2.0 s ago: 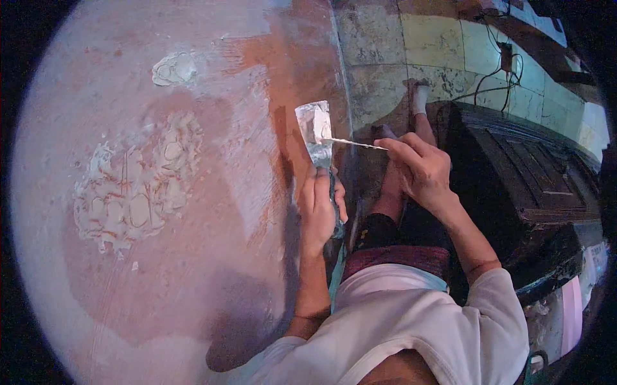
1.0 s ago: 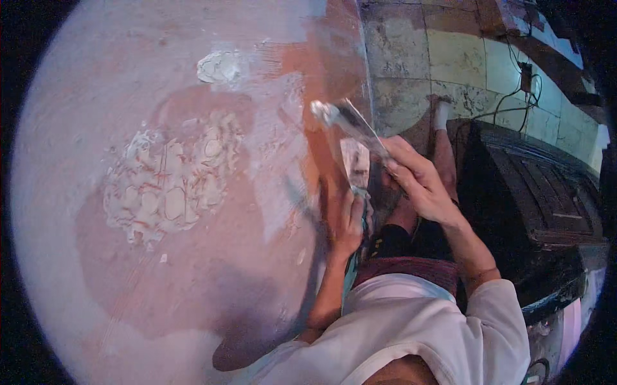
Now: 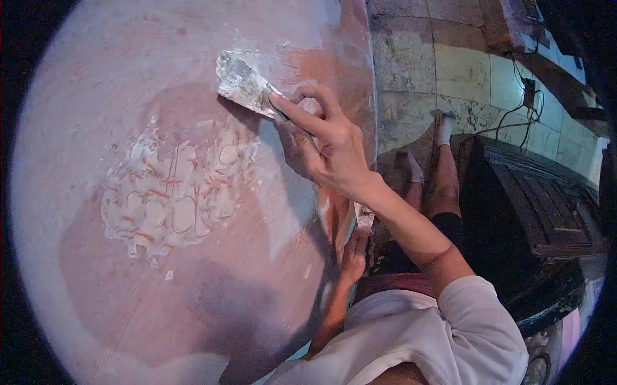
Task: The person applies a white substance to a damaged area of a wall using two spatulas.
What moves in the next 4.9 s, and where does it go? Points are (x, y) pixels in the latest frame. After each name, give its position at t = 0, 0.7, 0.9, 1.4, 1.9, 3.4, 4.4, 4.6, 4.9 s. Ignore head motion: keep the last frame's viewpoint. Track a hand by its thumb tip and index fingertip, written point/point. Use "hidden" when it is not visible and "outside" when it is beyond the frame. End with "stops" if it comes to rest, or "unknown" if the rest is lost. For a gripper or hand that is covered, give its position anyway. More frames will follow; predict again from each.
wide metal putty knife with dark green handle: (262, 99) (262, 80) (261, 82) (246, 83) (274, 81) (258, 106) (254, 77) (246, 97) (264, 94)
narrower metal putty knife with dark green handle: (364, 220) (371, 218) (371, 216) (376, 221) (375, 219) (377, 199) (386, 196) (379, 200) (376, 223)
left hand: (362, 237)/(366, 219) (368, 236)/(369, 226) (371, 236)/(367, 222) (379, 238)/(377, 226) (374, 234)/(375, 230) (376, 241)/(373, 234) (378, 234)/(380, 238) (373, 233)/(376, 238) (376, 230)/(376, 230)
right hand: (295, 128)/(278, 98) (304, 104)/(276, 80) (307, 106)/(283, 83) (294, 108)/(270, 83) (312, 111)/(292, 82) (304, 154)/(280, 114) (295, 130)/(265, 83) (284, 146)/(258, 106) (313, 133)/(288, 98)

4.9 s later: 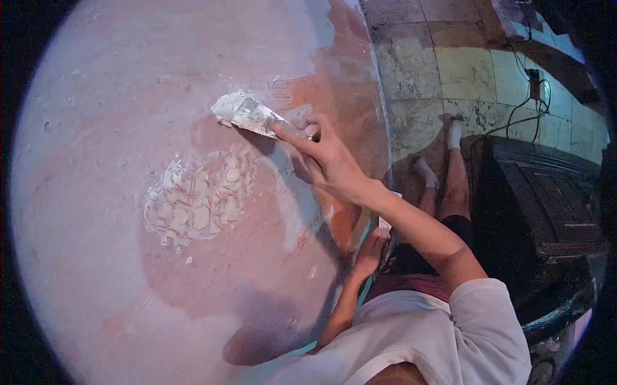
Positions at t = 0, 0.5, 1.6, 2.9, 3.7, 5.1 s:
wide metal putty knife with dark green handle: (264, 120) (267, 104) (275, 91) (251, 121) (255, 143) (256, 124)
narrower metal putty knife with dark green handle: (384, 228) (387, 221) (385, 221) (380, 237) (394, 207) (395, 232)
left hand: (383, 234)/(385, 235) (381, 243)/(384, 236) (383, 232)/(387, 235) (381, 246)/(383, 243) (387, 246)/(386, 240) (394, 243)/(393, 241)
right hand: (309, 148)/(281, 123) (304, 132)/(275, 113) (320, 100)/(285, 94) (279, 144)/(266, 115) (289, 180)/(266, 154) (287, 154)/(261, 132)

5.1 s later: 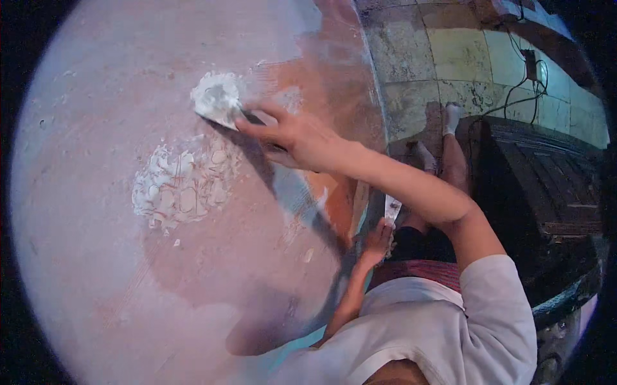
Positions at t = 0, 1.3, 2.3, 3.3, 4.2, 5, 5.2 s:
wide metal putty knife with dark green handle: (234, 114) (235, 85) (383, 109) (374, 135) (371, 134) (240, 85) (226, 109)
narrower metal putty knife with dark green handle: (390, 216) (391, 206) (362, 151) (350, 162) (353, 165) (348, 227) (349, 224)
left hand: (390, 227)/(389, 224) (389, 220)/(393, 220) (361, 158)/(372, 160) (346, 170)/(358, 173) (347, 172)/(355, 177) (350, 240)/(358, 239) (355, 239)/(363, 240)
right hand: (268, 140)/(239, 120) (254, 86)/(239, 62) (396, 120)/(393, 91) (394, 147)/(384, 118) (389, 144)/(384, 115) (263, 106)/(259, 95) (242, 131)/(239, 109)

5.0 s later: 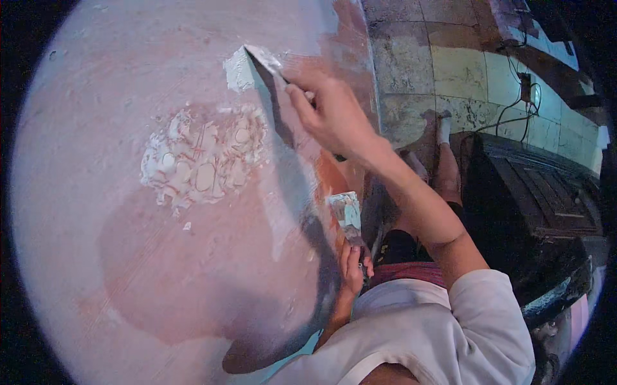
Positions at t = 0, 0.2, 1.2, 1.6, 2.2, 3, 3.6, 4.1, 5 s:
wide metal putty knife with dark green handle: (273, 70) (256, 92) (258, 118) (338, 61) (283, 88) (259, 80) (273, 41) (256, 44) (299, 80)
narrower metal putty knife with dark green handle: (352, 230) (352, 227) (359, 226) (366, 220) (371, 223) stops
left hand: (355, 243)/(361, 243) (357, 243)/(364, 244) (363, 230)/(370, 234) (367, 229)/(375, 232) (371, 233)/(378, 233) stops
right hand: (296, 95)/(289, 84) (271, 118)/(269, 95) (300, 149)/(279, 115) (354, 72)/(345, 56) (297, 95)/(285, 78) (282, 79)/(266, 62) (293, 42)/(274, 26) (280, 47)/(254, 32) (311, 83)/(302, 67)

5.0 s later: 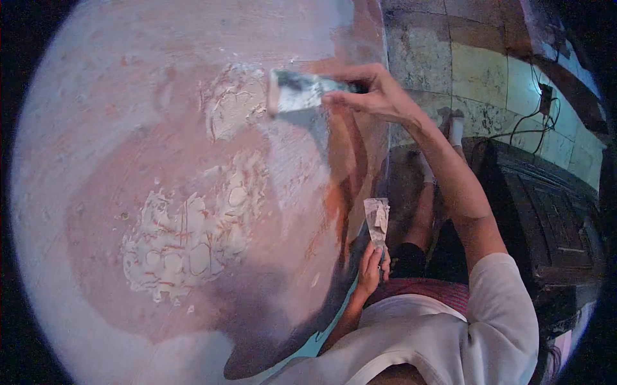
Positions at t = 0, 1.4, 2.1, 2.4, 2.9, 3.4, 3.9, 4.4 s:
wide metal putty knife with dark green handle: (310, 90) (298, 99) (303, 94) (307, 86) (297, 101) (310, 93) (301, 123) (295, 114)
right hand: (326, 96)/(314, 73) (313, 112)/(306, 87) (315, 111)/(307, 85) (318, 105)/(316, 78) (310, 116)/(310, 91) (315, 117)/(313, 90) (309, 144)/(307, 111) (301, 135)/(305, 95)

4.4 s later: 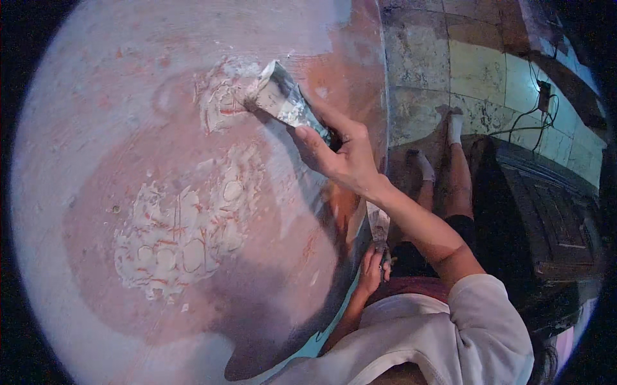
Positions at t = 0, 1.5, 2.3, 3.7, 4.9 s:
wide metal putty knife with dark green handle: (294, 109) (286, 105) (276, 121) (274, 118) (264, 160)
narrower metal putty knife with dark green handle: (381, 234) (384, 236) (381, 240) (394, 212) (388, 216)
right hand: (300, 130)/(304, 89) (297, 127)/(299, 88) (308, 149)/(288, 121) (309, 166)/(286, 130) (305, 182)/(289, 154)

